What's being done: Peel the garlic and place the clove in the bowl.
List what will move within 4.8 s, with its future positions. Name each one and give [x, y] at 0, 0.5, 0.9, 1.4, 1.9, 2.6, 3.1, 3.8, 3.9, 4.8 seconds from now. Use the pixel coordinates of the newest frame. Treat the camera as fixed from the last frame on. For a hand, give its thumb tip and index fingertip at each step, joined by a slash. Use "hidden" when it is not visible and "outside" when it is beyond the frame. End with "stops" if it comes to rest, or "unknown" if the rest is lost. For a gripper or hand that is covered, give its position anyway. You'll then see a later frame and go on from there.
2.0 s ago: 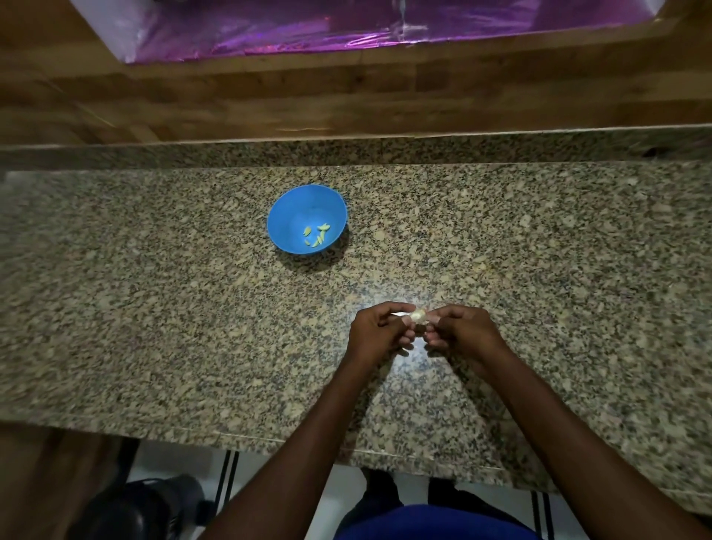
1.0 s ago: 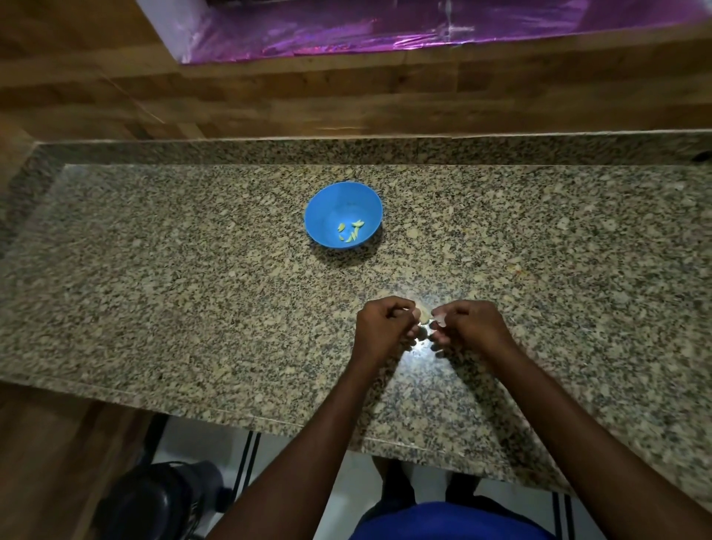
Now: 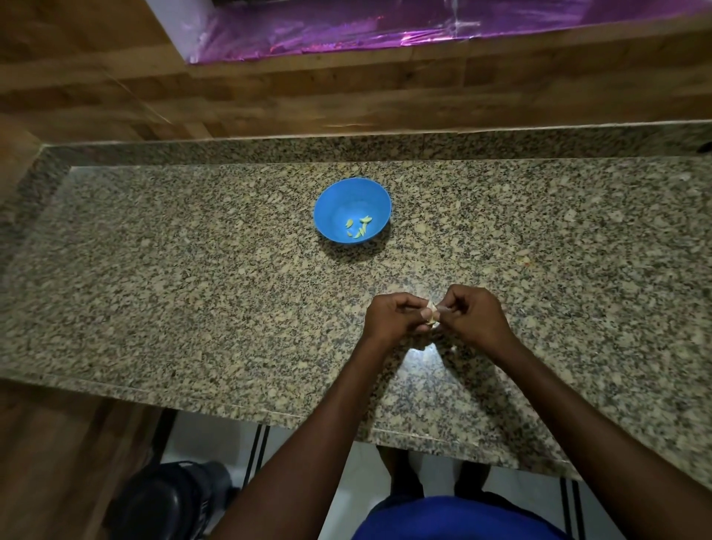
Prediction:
small garlic bulb: [432, 313] [430, 318] [431, 316] [430, 315] [417, 319] [414, 313] [429, 321] [436, 325] [435, 324] [422, 313]
left hand: [428, 317]/[427, 310] [429, 315]/[426, 317] [423, 315]/[428, 313] [424, 311]/[425, 314] [415, 311]/[415, 316] [405, 312]/[410, 311] [420, 322]/[424, 317] [434, 324]/[432, 323] [434, 329]/[432, 323] [420, 325]/[421, 312]
right hand: [436, 315]/[445, 317] [435, 317]/[443, 319] [439, 313]/[438, 313] [435, 317]/[437, 312] [446, 318]/[443, 319] [441, 333]/[437, 338] [448, 351]/[442, 348] [442, 322]/[443, 334] [441, 326]/[439, 330] [422, 310]/[432, 316]

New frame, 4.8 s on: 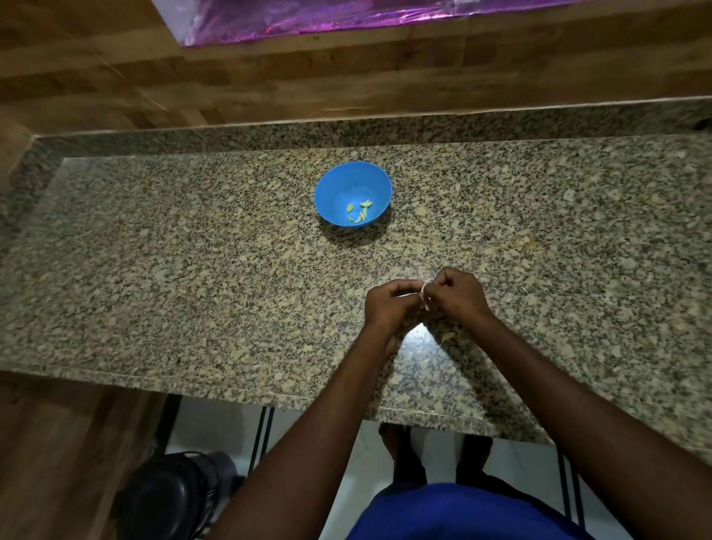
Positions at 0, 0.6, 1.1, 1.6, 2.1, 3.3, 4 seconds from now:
small garlic bulb: [425, 293] [432, 298] [437, 300] [435, 301] [394, 282] [409, 274] [409, 274]
left hand: [424, 304]/[425, 291] [431, 309]/[427, 299] [435, 307]/[433, 296] [435, 303]/[433, 295] [389, 286]/[392, 272] [436, 318]/[431, 286] [463, 302]/[463, 301]
right hand: [425, 290]/[435, 296] [432, 305]/[434, 306] [442, 310]/[442, 307] [439, 302]/[442, 305] [456, 298]/[453, 300] [458, 310]/[469, 314] [473, 303]/[473, 306]

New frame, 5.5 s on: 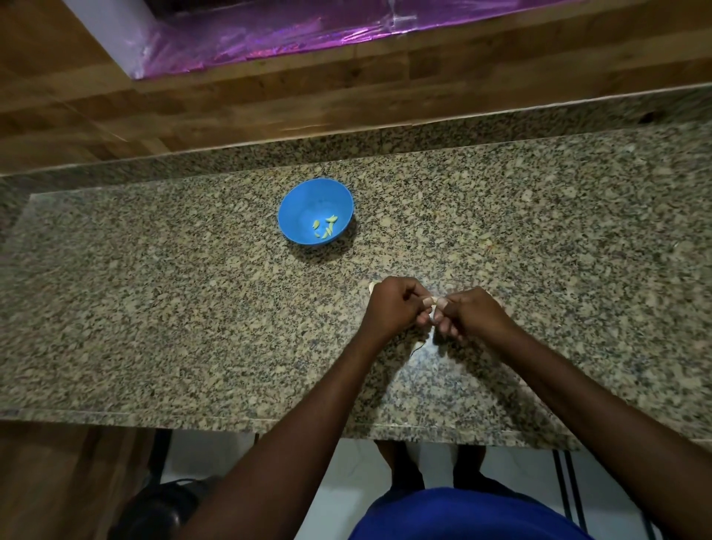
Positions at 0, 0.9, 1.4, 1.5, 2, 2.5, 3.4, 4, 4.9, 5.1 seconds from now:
garlic clove: [434, 303] [435, 302] [432, 301] [425, 299] [434, 303] [440, 292] [433, 271] stops
papery garlic skin: hidden hidden hidden hidden hidden [421, 305] hidden hidden hidden [407, 322]
left hand: [426, 300]/[426, 304] [429, 306]/[428, 299] [426, 303]/[426, 295] [418, 300]/[418, 292] [426, 305]/[428, 300] [423, 314]/[426, 310] [431, 322]/[421, 319] [399, 319]/[408, 316] [397, 331]/[398, 326] [405, 322]/[404, 319]
right hand: [440, 299]/[438, 320] [444, 306]/[441, 310] [452, 310]/[445, 311] [458, 305]/[455, 310] [444, 301]/[442, 304] [445, 296]/[445, 298] [437, 276]/[438, 278] [462, 316]/[454, 317] [421, 323]/[418, 327] [410, 319]/[412, 322]

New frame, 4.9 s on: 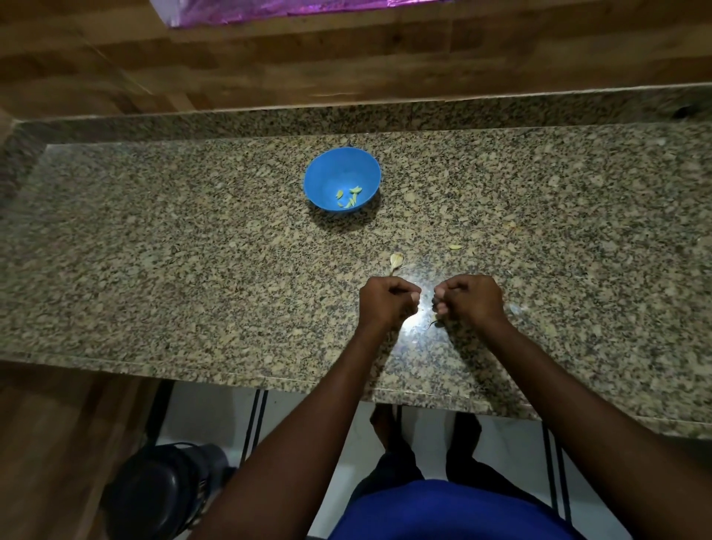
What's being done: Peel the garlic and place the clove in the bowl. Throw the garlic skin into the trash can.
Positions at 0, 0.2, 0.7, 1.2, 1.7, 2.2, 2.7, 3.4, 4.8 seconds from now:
papery garlic skin: hidden [429, 292] [427, 291] [419, 293] [411, 294] [402, 296] [238, 390] outside hidden
left hand: [417, 300]/[419, 296] [427, 292]/[427, 289] [426, 291]/[424, 297] [405, 290]/[405, 296] [417, 294]/[415, 298] [396, 292]/[394, 294] [233, 395]/[234, 391] outside [157, 500]/[158, 501]
right hand: [442, 295]/[439, 298] [433, 289]/[435, 292] [442, 286]/[440, 293] [441, 315]/[438, 310] [438, 304]/[441, 304] [408, 298]/[406, 296] [245, 394]/[239, 394] outside [168, 474]/[174, 473]

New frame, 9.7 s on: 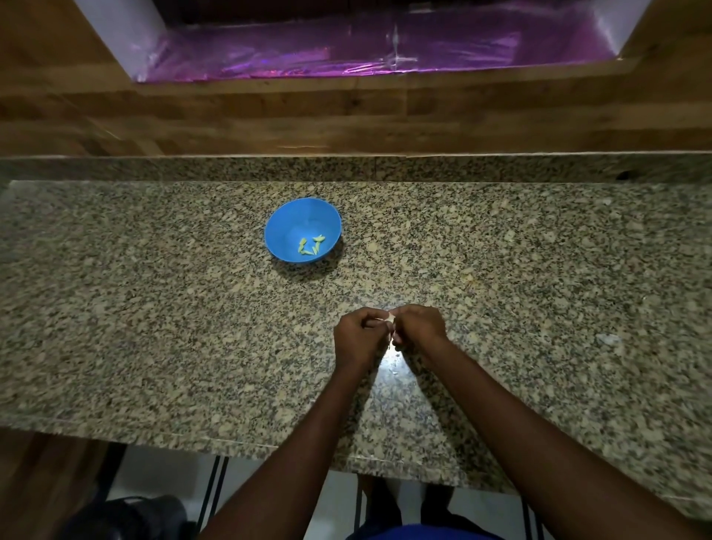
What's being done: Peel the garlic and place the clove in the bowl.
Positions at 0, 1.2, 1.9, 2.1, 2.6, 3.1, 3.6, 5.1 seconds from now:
garlic clove: hidden hidden hidden hidden [402, 323] [407, 332] stops
left hand: [388, 328]/[389, 320] [364, 352]/[365, 333] [362, 354]/[361, 331] [363, 355]/[361, 331] [385, 332]/[391, 324] [404, 334]/[404, 333] [404, 335]/[405, 335] [407, 334]/[408, 339]
right hand: [402, 324]/[392, 321] [411, 344]/[405, 338] [408, 348]/[398, 342] [411, 342]/[402, 338] [408, 325]/[404, 328] [406, 331]/[410, 347] [418, 335]/[418, 349] [418, 334]/[421, 340]

